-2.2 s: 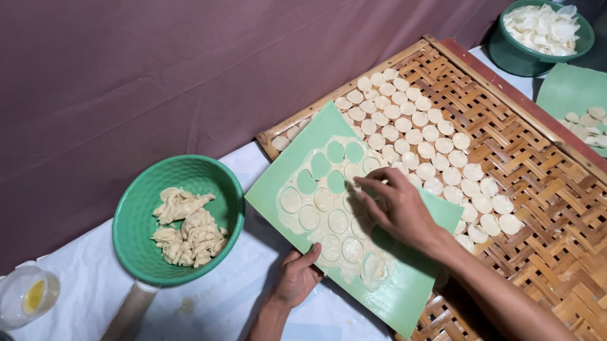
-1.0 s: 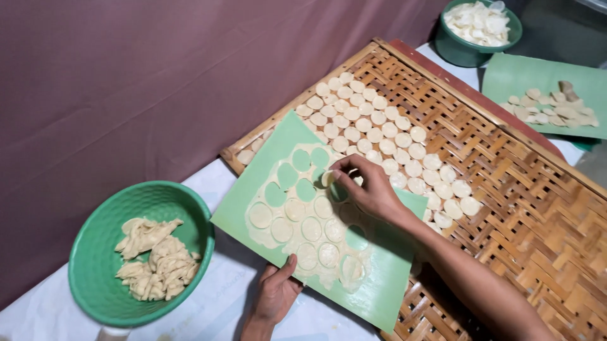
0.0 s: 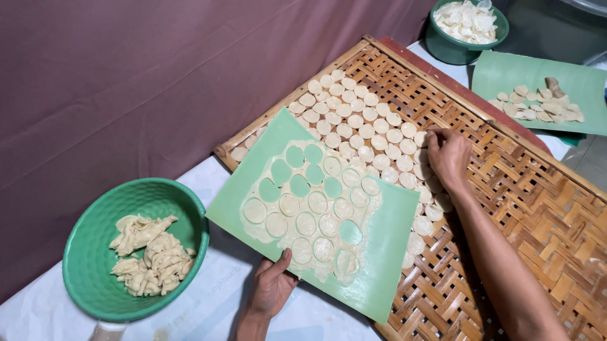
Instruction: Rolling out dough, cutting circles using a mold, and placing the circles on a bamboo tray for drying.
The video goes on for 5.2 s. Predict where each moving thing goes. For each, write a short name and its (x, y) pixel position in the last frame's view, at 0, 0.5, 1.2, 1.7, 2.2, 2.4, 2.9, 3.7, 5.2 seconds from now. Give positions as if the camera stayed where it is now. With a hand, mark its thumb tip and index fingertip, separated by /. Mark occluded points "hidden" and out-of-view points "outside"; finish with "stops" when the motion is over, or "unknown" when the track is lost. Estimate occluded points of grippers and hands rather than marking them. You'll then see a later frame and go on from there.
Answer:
green plastic sheet with rolled dough: (313, 213) (316, 210) (317, 212) (317, 215) (328, 219) stops
dough circle: (352, 177) (352, 177) (353, 176) (365, 179) (433, 151) (437, 148) stops
dough circle: (370, 186) (370, 186) (370, 186) (370, 186) (370, 186) (370, 186) (370, 186) (399, 193) (453, 154)
left hand: (290, 255)/(298, 232) (290, 252)/(301, 235) (291, 255)/(300, 233) (289, 254)/(304, 239) (294, 256)/(306, 240) (293, 256)/(304, 236) (292, 253)/(306, 238) stops
right hand: (433, 136)/(433, 133) (361, 182)/(358, 171) (354, 178)/(360, 170) (369, 175)/(370, 171) (442, 147)/(444, 144) (444, 142)/(446, 139) (403, 181)/(406, 180) (392, 196)/(396, 196) (382, 212)/(384, 207)

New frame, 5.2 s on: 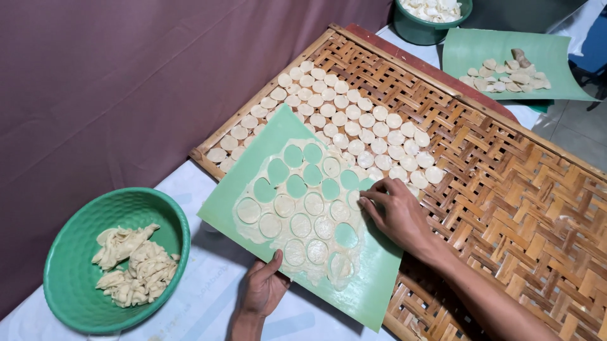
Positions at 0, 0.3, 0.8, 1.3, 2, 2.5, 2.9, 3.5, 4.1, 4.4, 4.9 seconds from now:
green plastic sheet with rolled dough: (307, 214) (309, 215) (311, 215) (312, 215) (315, 216) (319, 220) (319, 218) (316, 215) (314, 215) (320, 217) (321, 218)
dough circle: (356, 200) (357, 199) (413, 162) (437, 148) stops
dough circle: (340, 210) (340, 210) (340, 210) (340, 210) (340, 210) (341, 216) (347, 216) (404, 189) (445, 157) stops
left hand: (280, 256)/(291, 235) (281, 255)/(292, 234) (281, 254)/(296, 239) (281, 254)/(294, 235) (283, 254)/(297, 239) (287, 255)/(302, 237) (287, 254)/(301, 236) (287, 254)/(297, 231) (284, 255)/(297, 234) (289, 257)/(300, 232) (289, 257)/(303, 239)
right hand: (360, 202)/(362, 197) (357, 200)/(362, 199) (417, 159)/(419, 158) (446, 144)/(445, 144) (347, 215)/(340, 204) (347, 216)/(352, 209) (350, 215)/(347, 206) (411, 187)/(408, 181) (455, 152)/(452, 153) (399, 181)/(400, 169) (325, 212)/(319, 199)

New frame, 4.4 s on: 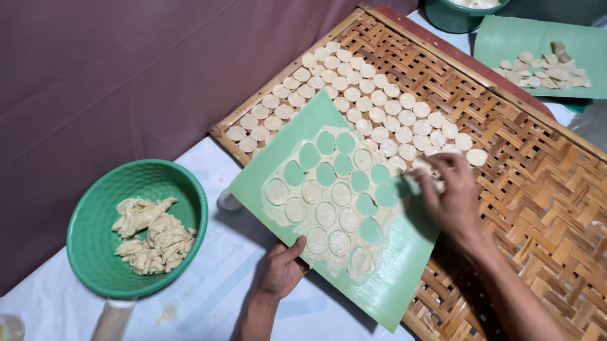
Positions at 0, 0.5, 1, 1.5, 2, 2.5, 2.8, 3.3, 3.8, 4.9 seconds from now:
dough circle: (341, 194) (341, 194) (341, 193) (358, 196) (371, 207) (376, 216) (386, 227) (467, 147) (474, 136) (478, 136)
right hand: (422, 172)/(423, 160) (344, 200)/(338, 186) (346, 198)/(347, 190) (372, 201)/(361, 180) (383, 208)/(372, 198) (381, 215)/(376, 195) (390, 225)/(379, 206) (472, 141)/(471, 134) (483, 130)/(483, 131) (324, 220)/(332, 209)

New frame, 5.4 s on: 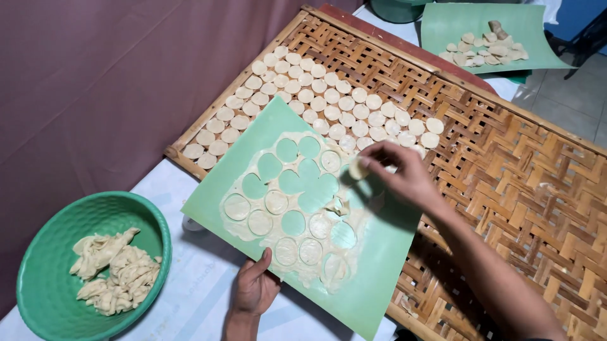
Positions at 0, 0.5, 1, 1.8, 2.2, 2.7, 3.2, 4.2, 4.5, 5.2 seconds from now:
dough circle: (358, 168) (417, 112) stops
dough circle: (286, 251) (286, 251) (286, 251) (286, 251) (285, 256) (311, 231) (397, 108) (392, 105) stops
right hand: (363, 166)/(360, 160) (422, 108)/(424, 106) (343, 185)/(335, 176) (289, 259)/(281, 245) (288, 265)/(291, 253) (316, 228)/(310, 221) (404, 103)/(407, 99) (332, 233)/(322, 224) (321, 233)/(311, 222) (328, 233)/(314, 219)

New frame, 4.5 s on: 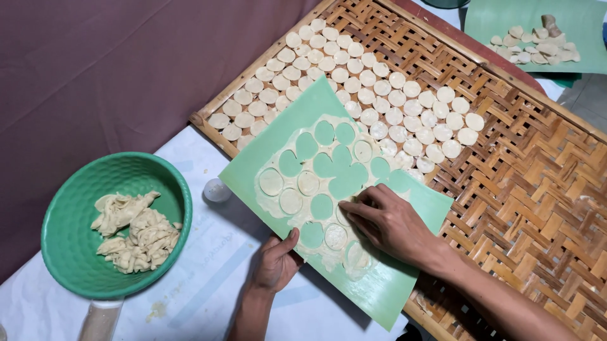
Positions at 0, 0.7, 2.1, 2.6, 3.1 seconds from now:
dough circle: (345, 213) (348, 215) (356, 225) (370, 196) (378, 200)
right hand: (348, 218)/(339, 207) (354, 220)/(343, 204) (361, 218)/(354, 217) (378, 191)/(375, 189) (391, 203)/(395, 184)

